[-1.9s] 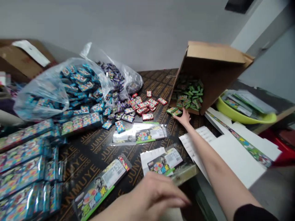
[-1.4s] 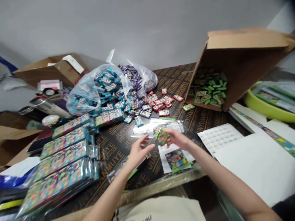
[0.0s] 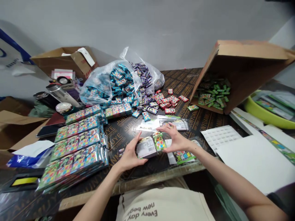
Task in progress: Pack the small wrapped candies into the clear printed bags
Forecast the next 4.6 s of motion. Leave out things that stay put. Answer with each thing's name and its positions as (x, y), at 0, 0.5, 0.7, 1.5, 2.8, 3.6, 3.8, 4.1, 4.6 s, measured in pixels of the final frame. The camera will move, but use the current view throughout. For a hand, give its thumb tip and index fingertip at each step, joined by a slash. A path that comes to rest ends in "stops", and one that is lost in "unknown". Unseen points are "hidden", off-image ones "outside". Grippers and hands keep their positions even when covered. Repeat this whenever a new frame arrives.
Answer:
clear printed bag: (141, 149) (146, 147) (151, 149) (152, 154) (155, 154) (152, 158) (153, 158) (146, 152) (139, 148)
left hand: (144, 159)/(139, 132) (150, 156)/(141, 129) (150, 139)/(143, 129) (148, 141)/(147, 139) (152, 141)/(155, 142) (151, 144)/(150, 147) (152, 144)/(153, 143) (144, 140)/(143, 133) (150, 158)/(154, 149)
right hand: (165, 149)/(158, 130) (159, 152)/(156, 125) (160, 127)/(162, 119) (157, 137)/(155, 136) (183, 138)/(182, 139) (153, 142)/(155, 141) (152, 141)/(152, 139) (170, 136)/(170, 132) (170, 141)/(170, 142)

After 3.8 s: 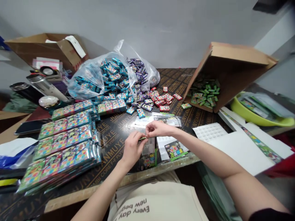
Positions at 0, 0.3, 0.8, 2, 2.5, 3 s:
clear printed bag: (147, 153) (141, 148) (133, 144) (144, 153) (144, 155) (132, 110)
left hand: (147, 140)/(148, 139) (138, 136)/(137, 129) (144, 154)/(149, 145) (141, 140)/(141, 140) (144, 139)/(141, 141) (131, 115)/(131, 106)
right hand: (147, 137)/(146, 135) (164, 132)/(164, 128) (164, 137)/(164, 138) (144, 132)/(146, 131) (142, 138)/(145, 135) (163, 122)/(163, 114)

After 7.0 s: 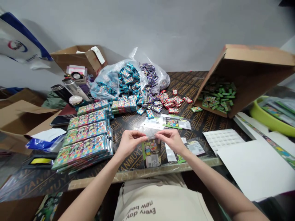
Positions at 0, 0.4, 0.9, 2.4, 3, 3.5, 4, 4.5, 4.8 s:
clear printed bag: (152, 151) (153, 154) (152, 153) (142, 134) (134, 142) (131, 141) (137, 139) (140, 136) (139, 139)
blue wrapped candy: (150, 114) (150, 114) (150, 114) (156, 127) hidden hidden hidden hidden hidden
purple wrapped candy: (157, 109) (157, 109) (157, 109) (157, 109) (154, 107) (153, 133) (155, 136) hidden hidden
left hand: (148, 138)/(147, 137) (150, 142)/(150, 142) (149, 146)/(150, 145) (148, 140)/(145, 120) (147, 141)/(144, 127) (152, 129)/(154, 132) (145, 148)/(143, 128) (146, 144)/(143, 126) (145, 145)/(144, 130)
right hand: (157, 136)/(155, 136) (156, 142)/(154, 139) (161, 147)/(158, 139) (157, 140)/(153, 122) (155, 111)/(157, 104) (157, 140)/(155, 120) (157, 144)/(156, 125) (161, 123)/(163, 114) (169, 110)/(175, 102)

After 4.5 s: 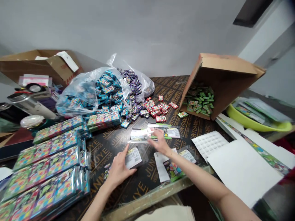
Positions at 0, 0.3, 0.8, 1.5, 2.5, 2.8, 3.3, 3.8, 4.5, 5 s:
clear printed bag: (124, 163) (123, 166) (112, 177) (123, 169) (123, 169) (129, 164) (133, 174) (128, 183) (133, 184) (140, 186)
red wrapped candy: (160, 118) (159, 118) (139, 152) (144, 159) hidden hidden hidden hidden hidden hidden
green wrapped candy: (183, 114) (183, 114) (183, 114) (183, 114) (180, 113) (162, 139) (150, 166) (144, 165) hidden hidden
left hand: (133, 168)/(128, 145) (133, 169)/(130, 150) (140, 152)/(143, 147) (133, 176)/(130, 150) (140, 169)/(144, 157) (141, 168)/(138, 145) (144, 181)/(135, 151) (143, 182)/(128, 150) (126, 161)/(129, 155) (136, 161)/(135, 156)
right hand: (148, 140)/(150, 128) (156, 120)/(162, 111) (141, 168)/(140, 138) (148, 168)/(143, 145) (176, 116)/(180, 109) (162, 149)/(162, 126) (152, 185)/(143, 157) (147, 184)/(140, 152) (141, 148)/(143, 138) (148, 154)/(147, 142)

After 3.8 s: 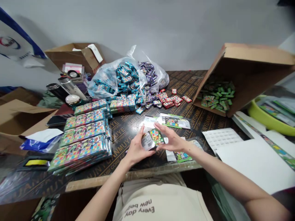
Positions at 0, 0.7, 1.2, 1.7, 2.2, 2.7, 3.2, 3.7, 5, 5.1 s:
clear printed bag: (145, 143) (149, 145) (153, 149) (156, 148) (159, 149) (159, 148) (156, 148) (156, 150) (148, 148) (150, 150)
white sticker sheet: (171, 154) (171, 154) (171, 154) (171, 154) (171, 154) (171, 154) (171, 154) (171, 154) (166, 140) (167, 143)
left hand: (154, 151)/(144, 126) (142, 133)/(145, 130) (150, 135)/(149, 131) (153, 133)/(153, 132) (154, 138)/(158, 137) (153, 136)/(159, 135) (152, 137)/(154, 137) (156, 137)/(155, 137) (146, 135)/(145, 134) (147, 136)/(147, 135)
right hand: (158, 150)/(155, 125) (155, 125)/(157, 119) (160, 131)/(160, 123) (161, 132)/(159, 131) (171, 134)/(168, 129) (183, 137)/(184, 138) (169, 127)/(171, 128) (153, 133)/(156, 133) (168, 128)/(168, 129) (163, 125)/(163, 126)

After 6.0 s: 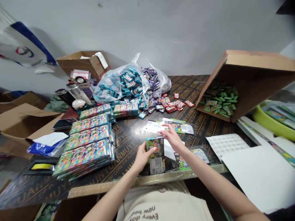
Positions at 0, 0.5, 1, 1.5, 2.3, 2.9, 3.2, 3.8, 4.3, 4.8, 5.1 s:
clear printed bag: (156, 155) (123, 106) stops
clear printed bag: (179, 127) (179, 127) (179, 127) (177, 125) (147, 158) (143, 156) (146, 156) (152, 149) (155, 154) stops
left hand: (155, 145)/(153, 140) (136, 110)/(138, 102) unknown
right hand: (162, 130)/(162, 125) (172, 140)/(172, 133) (174, 147)/(172, 134) (182, 121)/(186, 119) (153, 144)/(157, 133) (151, 141)/(153, 127) (150, 142)/(147, 138) (156, 138)/(154, 135) (159, 139)/(159, 136) (161, 140)/(158, 139) (162, 146)/(159, 144)

